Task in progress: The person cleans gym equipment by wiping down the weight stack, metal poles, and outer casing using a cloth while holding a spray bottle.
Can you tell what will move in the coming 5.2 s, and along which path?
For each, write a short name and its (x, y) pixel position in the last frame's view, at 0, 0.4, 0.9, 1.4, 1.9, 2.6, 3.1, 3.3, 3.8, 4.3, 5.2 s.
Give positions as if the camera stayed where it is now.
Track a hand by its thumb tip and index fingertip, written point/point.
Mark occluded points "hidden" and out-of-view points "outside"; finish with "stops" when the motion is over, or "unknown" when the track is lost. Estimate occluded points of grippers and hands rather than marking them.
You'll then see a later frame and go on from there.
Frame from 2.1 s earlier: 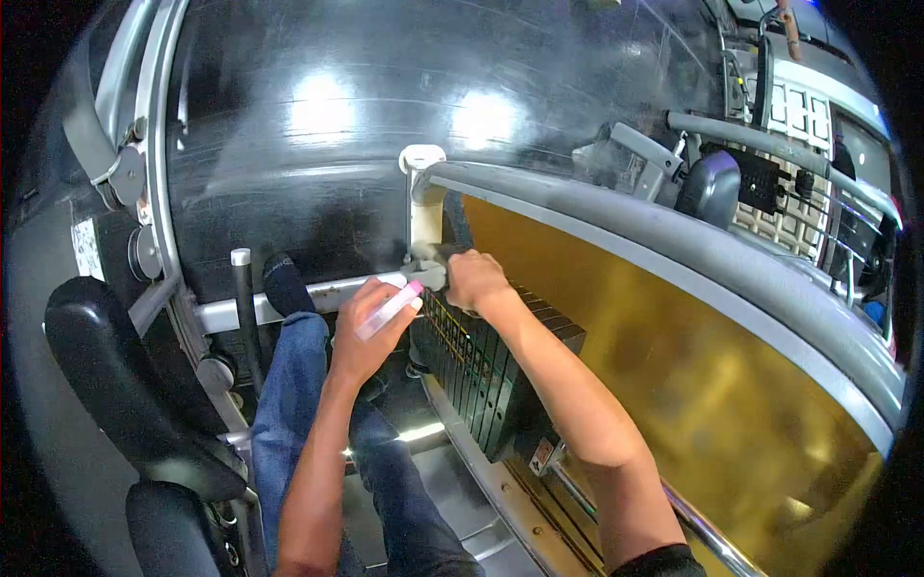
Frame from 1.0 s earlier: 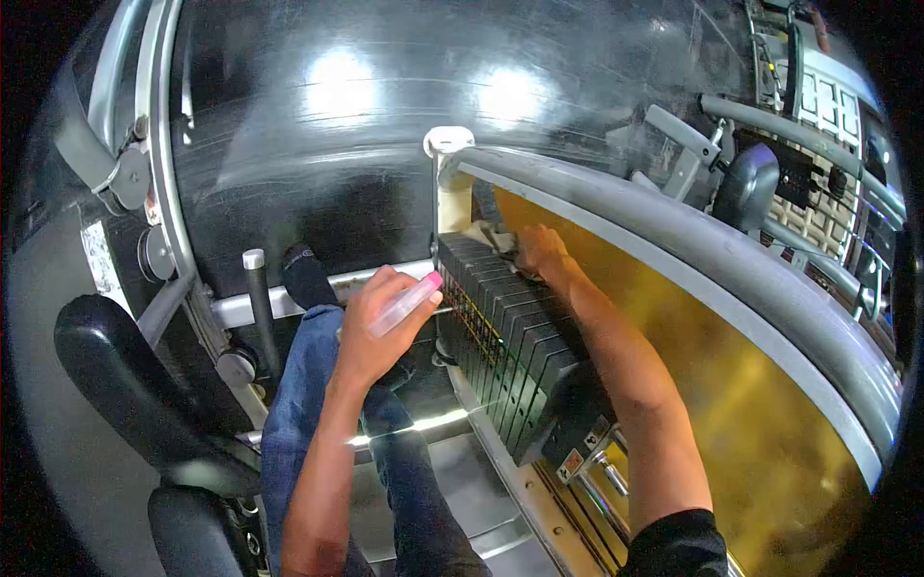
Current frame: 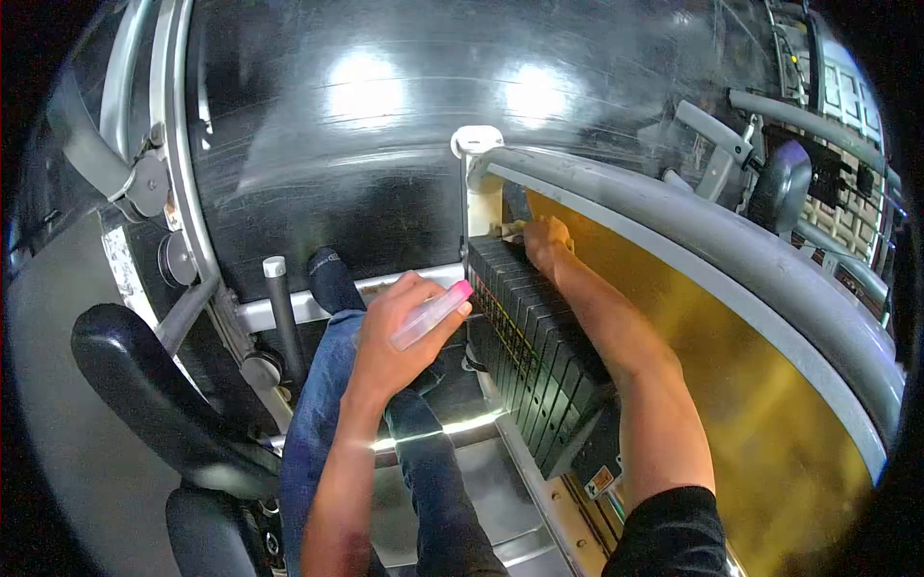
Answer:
clear spray bottle with pink nozzle: (426, 322) (428, 325) (418, 333) (383, 343) (372, 434) outside outside hidden hidden hidden hidden
gray-olive cleaning cloth: (513, 231) (468, 234) (491, 234) (434, 265) (469, 356) outside outside outside outside hidden hidden
left hand: (463, 306)/(447, 304) (467, 312)/(450, 310) (460, 322)/(442, 322) (418, 325)/(408, 325) (406, 418)/(398, 420) outside outside unknown
right hand: (527, 232)/(531, 233) (486, 240)/(488, 238) (504, 227)/(506, 226) (435, 271)/(444, 259) (512, 340)/(470, 315) outside outside outside outside unknown

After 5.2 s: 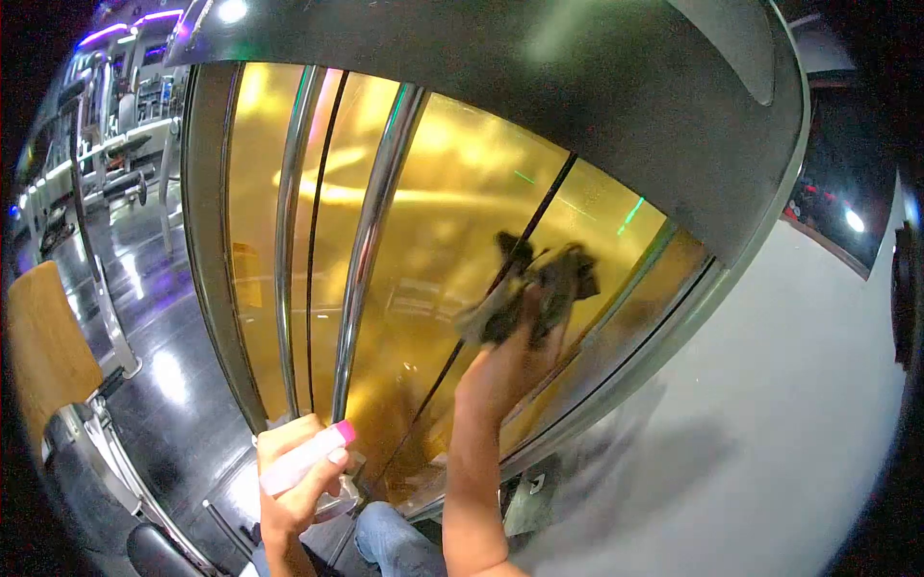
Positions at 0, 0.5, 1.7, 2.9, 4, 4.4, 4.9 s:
clear spray bottle with pink nozzle: (310, 466) (306, 468) (291, 497) (302, 496) (299, 503) stops
gray-olive cleaning cloth: (531, 290) (533, 216) (488, 381) (430, 418) (401, 483) (417, 448) (397, 449)
left hand: (344, 452)/(342, 461) (336, 456)/(338, 464) (317, 489)/(315, 499) (322, 487)/(321, 497) (318, 493)/(318, 501) stops
right hand: (538, 283)/(562, 268) (538, 216)/(537, 202) (450, 385)/(499, 371) (437, 410)/(449, 401) (410, 475)/(404, 467) (440, 441)/(427, 433) (410, 440)/(402, 432)

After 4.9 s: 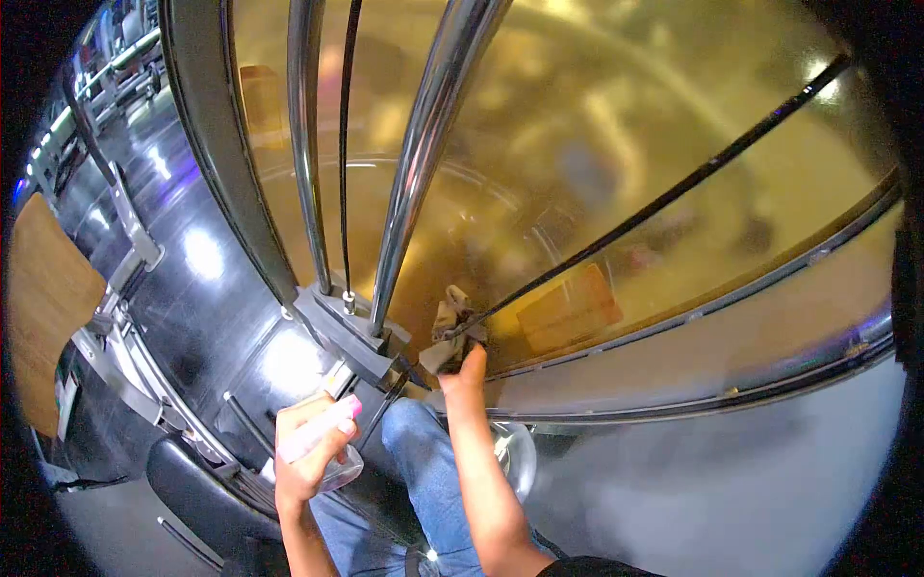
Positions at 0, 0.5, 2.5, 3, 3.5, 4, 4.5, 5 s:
clear spray bottle with pink nozzle: (323, 440) (315, 432) (283, 447) (272, 452) (279, 455) (299, 448) (335, 438) (279, 422)
gray-olive cleaning cloth: (453, 332) (432, 343) (481, 256) (454, 207) (450, 263) (543, 115) (524, 205) (573, 121)
left hand: (349, 424)/(351, 431) (341, 419)/(341, 428) (303, 439)/(307, 439) (298, 444)/(303, 439) (298, 438)/(305, 443) (328, 433)/(333, 441) (393, 431)/(376, 423) (341, 408)/(327, 394)
right hand: (470, 320)/(462, 309) (442, 325)/(438, 319) (463, 247)/(459, 233) (471, 248)/(468, 211) (463, 265)/(465, 252) (562, 158)/(554, 135) (546, 212)/(541, 192) (601, 116)/(590, 83)

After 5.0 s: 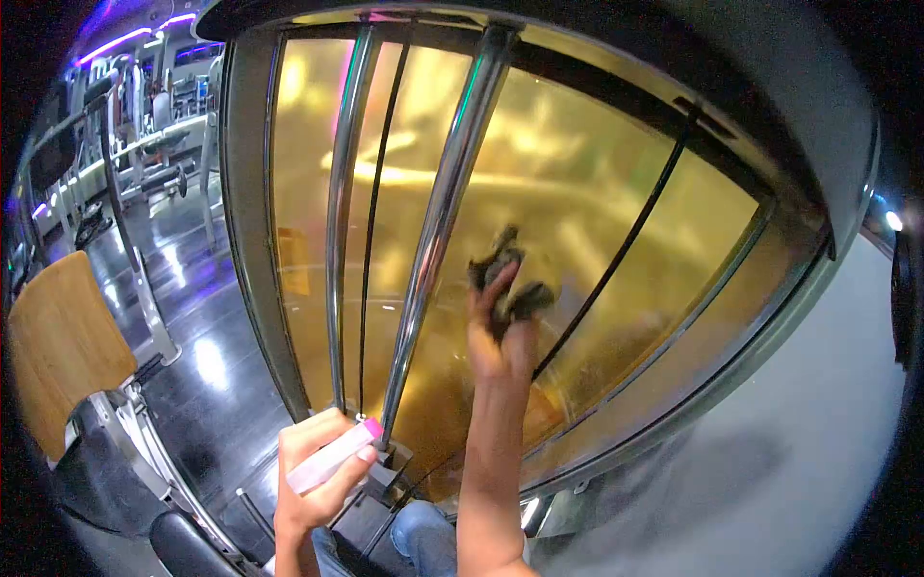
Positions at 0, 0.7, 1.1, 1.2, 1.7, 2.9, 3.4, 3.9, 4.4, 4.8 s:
clear spray bottle with pink nozzle: (333, 462) (314, 466) (310, 456) (313, 452) (295, 437) (287, 465) (293, 476) (308, 489) (287, 446) (283, 432)
gray-olive cleaning cloth: (510, 284) (537, 224) (508, 143) (507, 111) (421, 248) (392, 318) (389, 403) (368, 367) (415, 187) (387, 233)
left hand: (372, 453)/(363, 450) (357, 455)/(349, 455) (352, 443)/(345, 446) (350, 440)/(345, 443) (327, 431)/(323, 428) (307, 457)/(305, 464) (312, 466)/(310, 474) (324, 479)/(325, 487) (305, 435)/(307, 446) (304, 421)/(303, 430)
right hand: (527, 277)/(519, 254) (551, 210)/(549, 189) (513, 144)/(546, 118) (498, 113)/(541, 74) (434, 250)/(434, 227) (400, 332)/(398, 316) (400, 407)/(391, 395) (383, 366)/(375, 359) (415, 198)/(426, 171) (388, 232)/(384, 203)

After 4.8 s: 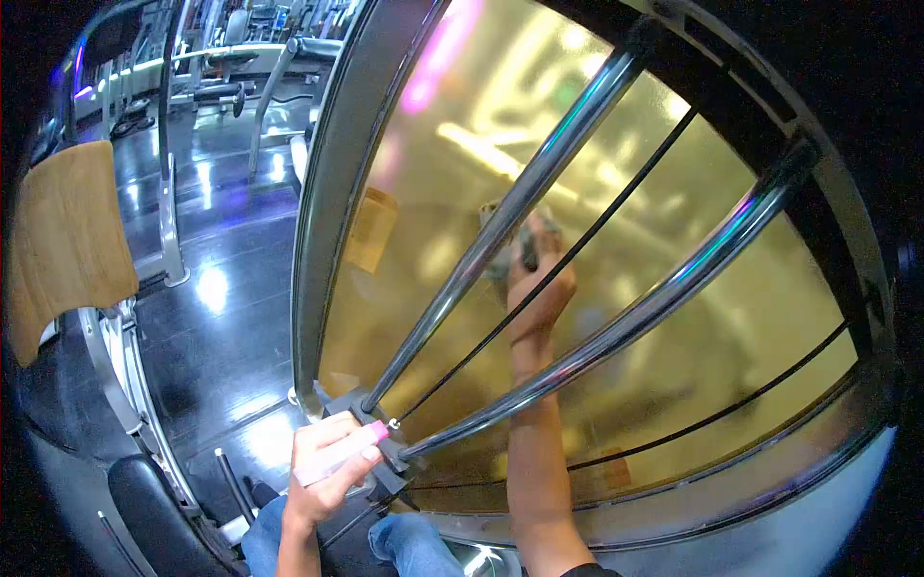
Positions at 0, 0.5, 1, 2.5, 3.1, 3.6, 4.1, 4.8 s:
clear spray bottle with pink nozzle: (341, 457) (349, 459) (335, 480) (230, 420) (252, 427) (246, 429) (238, 421) (220, 417)
gray-olive cleaning cloth: (518, 242) (565, 215) (616, 185) (366, 266) (356, 280) (388, 265) (378, 315) (479, 133)
left hand: (378, 451)/(367, 457) (384, 455)/(374, 458) (376, 476)/(369, 480) (251, 410)/(259, 414) (269, 416)/(275, 426) (268, 418)/(268, 428) (261, 410)/(263, 418) (249, 407)/(251, 410)

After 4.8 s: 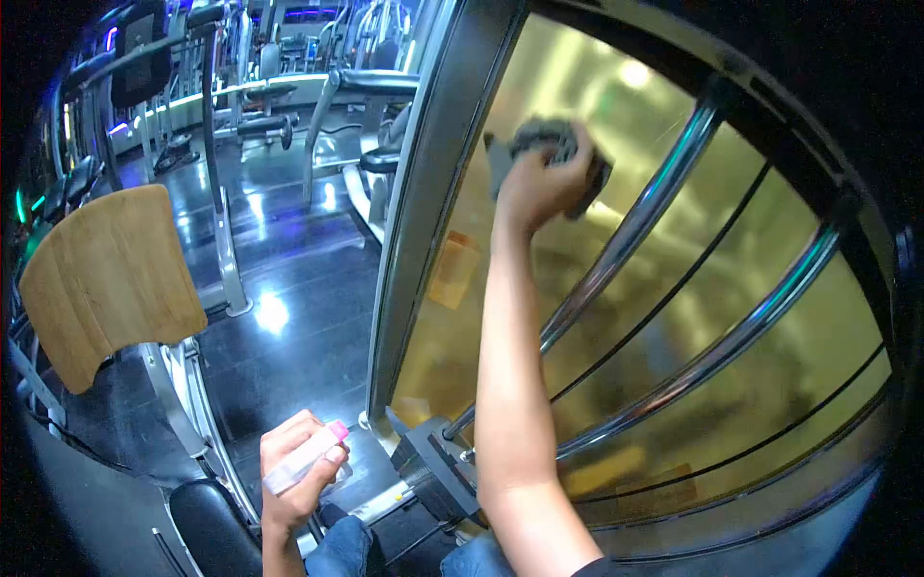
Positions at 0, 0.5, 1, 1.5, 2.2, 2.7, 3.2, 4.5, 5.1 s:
clear spray bottle with pink nozzle: (308, 462) (314, 544) outside outside outside outside outside outside outside
gray-olive cleaning cloth: (549, 162) (416, 329) (461, 563) (624, 574) (730, 544) (653, 568) (623, 569) (582, 543) (652, 528)
left hand: (339, 451)/(339, 453) (359, 533)/(355, 530) outside outside outside (682, 573)/outside outside outside outside
right hand: (553, 148)/(576, 124) (445, 313)/(470, 288) (479, 526)/(463, 504) (662, 547)/(655, 528) (753, 530)/(750, 511) (682, 557)/(679, 542) (642, 558)/(639, 546) (585, 537)/(592, 527) (652, 521)/(649, 510)

